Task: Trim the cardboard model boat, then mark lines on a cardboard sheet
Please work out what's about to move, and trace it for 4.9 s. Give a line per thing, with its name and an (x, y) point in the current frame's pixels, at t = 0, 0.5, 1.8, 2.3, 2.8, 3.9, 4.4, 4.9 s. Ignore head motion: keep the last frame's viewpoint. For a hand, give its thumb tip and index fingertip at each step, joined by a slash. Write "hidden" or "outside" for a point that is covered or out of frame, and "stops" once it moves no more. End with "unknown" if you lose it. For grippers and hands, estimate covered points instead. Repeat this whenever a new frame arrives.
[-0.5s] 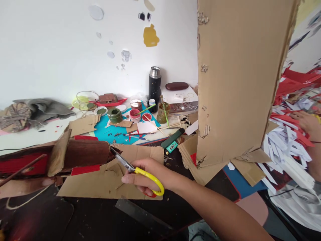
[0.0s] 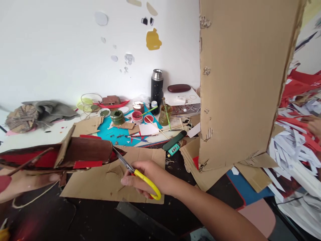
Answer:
brown cardboard model boat with green hull and rope trim: hidden (54, 146) hidden hidden (103, 165) (104, 159) (107, 159) (102, 157)
scissors with red and yellow handles: (135, 173) (142, 166) (135, 182) stops
right hand: (114, 188)/(127, 182) (132, 177)/(140, 166) (118, 163)/(127, 158) (118, 169)/(126, 164) (121, 163)/(128, 162) (124, 164)/(131, 158) (122, 167)/(129, 157) (124, 161)/(130, 152)

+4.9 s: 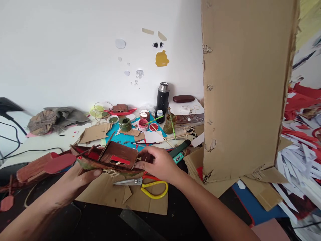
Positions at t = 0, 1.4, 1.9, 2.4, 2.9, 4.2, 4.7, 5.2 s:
brown cardboard model boat with green hull and rope trim: (111, 161) hidden hidden (94, 159) (88, 150) (101, 158) (95, 157) (83, 182)
right hand: (131, 167)/(136, 158) (136, 159)/(136, 147) (130, 166)/(129, 149) (141, 152)/(138, 144) (148, 144)/(141, 146) (140, 156)/(123, 154) (142, 151)/(129, 152) (143, 187)/(140, 173)

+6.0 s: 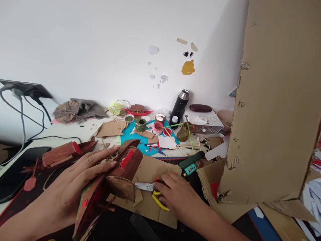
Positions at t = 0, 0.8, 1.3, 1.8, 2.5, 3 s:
brown cardboard model boat with green hull and rope trim: (111, 179) (112, 172) (115, 170) (114, 168) (122, 174) (125, 179)
scissors with red and yellow handles: (154, 189) (167, 187) (165, 200) (176, 181) (175, 180) (171, 185)
left hand: (105, 190)/(118, 164) (101, 177)/(117, 154) (109, 174)/(123, 153) (109, 172)/(122, 150) (112, 180)/(130, 159) (114, 179)/(137, 162)
right hand: (159, 197)/(154, 187) (165, 189)/(165, 182) (172, 213)/(161, 196) (177, 180)/(174, 187) (173, 192)/(159, 178) (160, 197)/(162, 186)

